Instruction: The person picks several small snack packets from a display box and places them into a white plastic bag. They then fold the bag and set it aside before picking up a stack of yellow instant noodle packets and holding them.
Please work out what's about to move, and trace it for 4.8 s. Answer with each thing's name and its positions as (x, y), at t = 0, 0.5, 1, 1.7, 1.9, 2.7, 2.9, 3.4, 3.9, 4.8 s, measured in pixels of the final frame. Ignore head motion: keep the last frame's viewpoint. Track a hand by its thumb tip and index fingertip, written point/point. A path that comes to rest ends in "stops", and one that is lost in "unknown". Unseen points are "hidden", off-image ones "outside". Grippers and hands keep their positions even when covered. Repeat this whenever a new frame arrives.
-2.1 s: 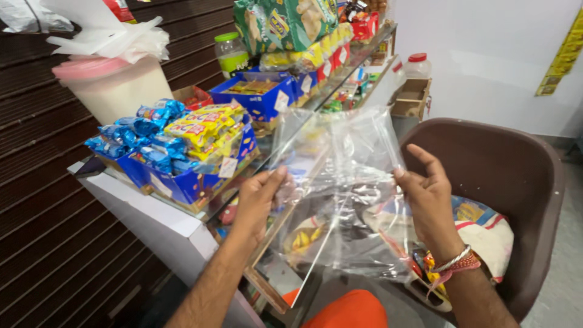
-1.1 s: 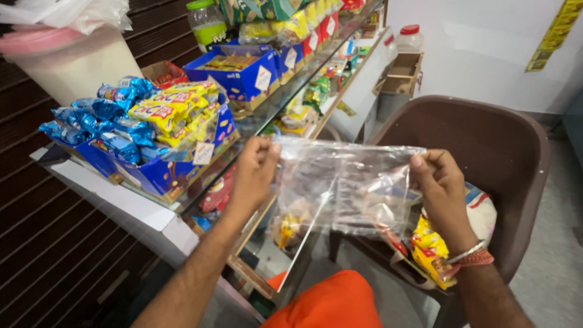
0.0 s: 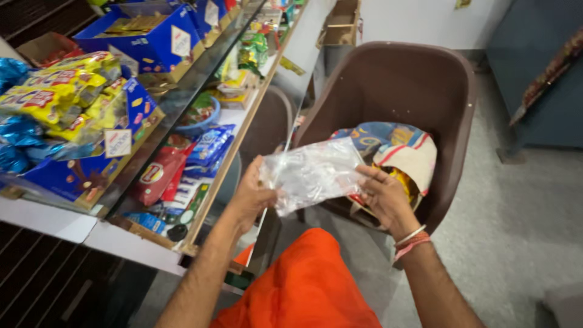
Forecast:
clear plastic bag: (312, 174) (324, 168) (122, 43) outside outside (29, 20) stops
strip of yellow instant noodle packets: (401, 185) (401, 185) (401, 185) (401, 185) (401, 185) (401, 185) (401, 185) (401, 185) (401, 185) (383, 182)
left hand: (281, 193)/(262, 157) (294, 195)/(275, 155) (155, 134)/(33, 76) outside (15, 202)/outside (65, 185)/outside (2, 201)/outside (248, 189)/(247, 167) (341, 200)/(338, 179) (349, 219)/(348, 201)
right hand: (361, 177)/(357, 166) (392, 179)/(391, 166) (186, 121)/(178, 107) outside outside outside (206, 33)/(212, 14) (365, 124)/(365, 117) (397, 181)/(402, 175) (394, 214)/(387, 189)

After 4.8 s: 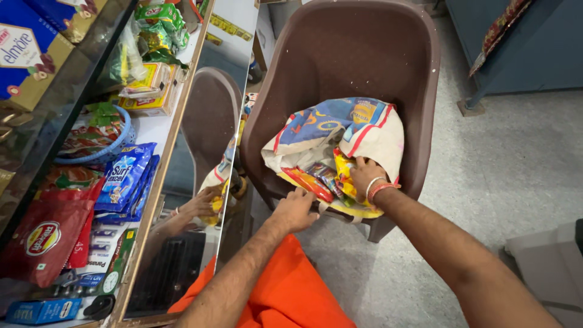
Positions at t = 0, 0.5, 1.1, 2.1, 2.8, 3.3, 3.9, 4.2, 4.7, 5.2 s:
strip of yellow instant noodle packets: (348, 175) (357, 171) (225, 136) outside outside outside (189, 305) outside outside hidden
left hand: (316, 218)/(313, 197) (301, 217)/(297, 196) (223, 186)/(215, 148) (202, 206)/(183, 174) (177, 208)/(202, 187) (216, 202)/(235, 192) (223, 206)/(239, 188) (237, 226)/(249, 190) (240, 265)/(264, 217) (224, 266)/(247, 217)
right hand: (364, 202)/(354, 174) (357, 175)/(363, 155) outside (83, 90)/(153, 125) (182, 138)/(205, 100) (226, 142)/(227, 137) (215, 139)/(226, 99) (200, 168)/(188, 103) (96, 106)/(66, 36) unknown

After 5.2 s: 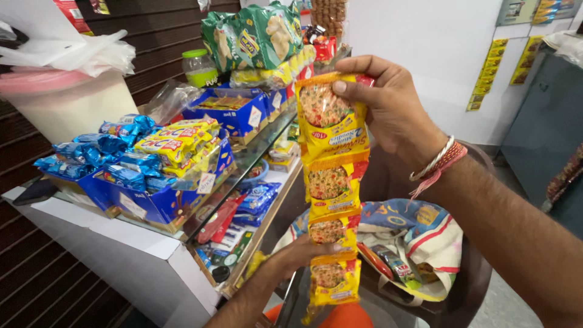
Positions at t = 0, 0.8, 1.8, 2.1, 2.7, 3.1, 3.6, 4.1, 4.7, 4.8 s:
strip of yellow instant noodle packets: (332, 196) (332, 203) (318, 212) (318, 214) (303, 226) (288, 243) (286, 224) (302, 200) (292, 196) (291, 194)
left hand: (338, 248)/(347, 235) (309, 173)/(307, 158) (269, 116)/(290, 115) (284, 113)/(299, 120) (256, 150)/(272, 142) (275, 187)/(259, 160) (273, 166)/(267, 135) (291, 153)/(289, 137) (287, 148)/(276, 125) (285, 147)/(275, 123)
right hand: (338, 86)/(337, 68) (340, 101)/(340, 81) (321, 168)/(321, 142) (323, 161)/(312, 151) (303, 176)/(301, 166) (286, 192)/(286, 181) (281, 166)/(287, 155) (298, 148)/(303, 137) (295, 155)/(295, 129) (291, 163)/(291, 139)

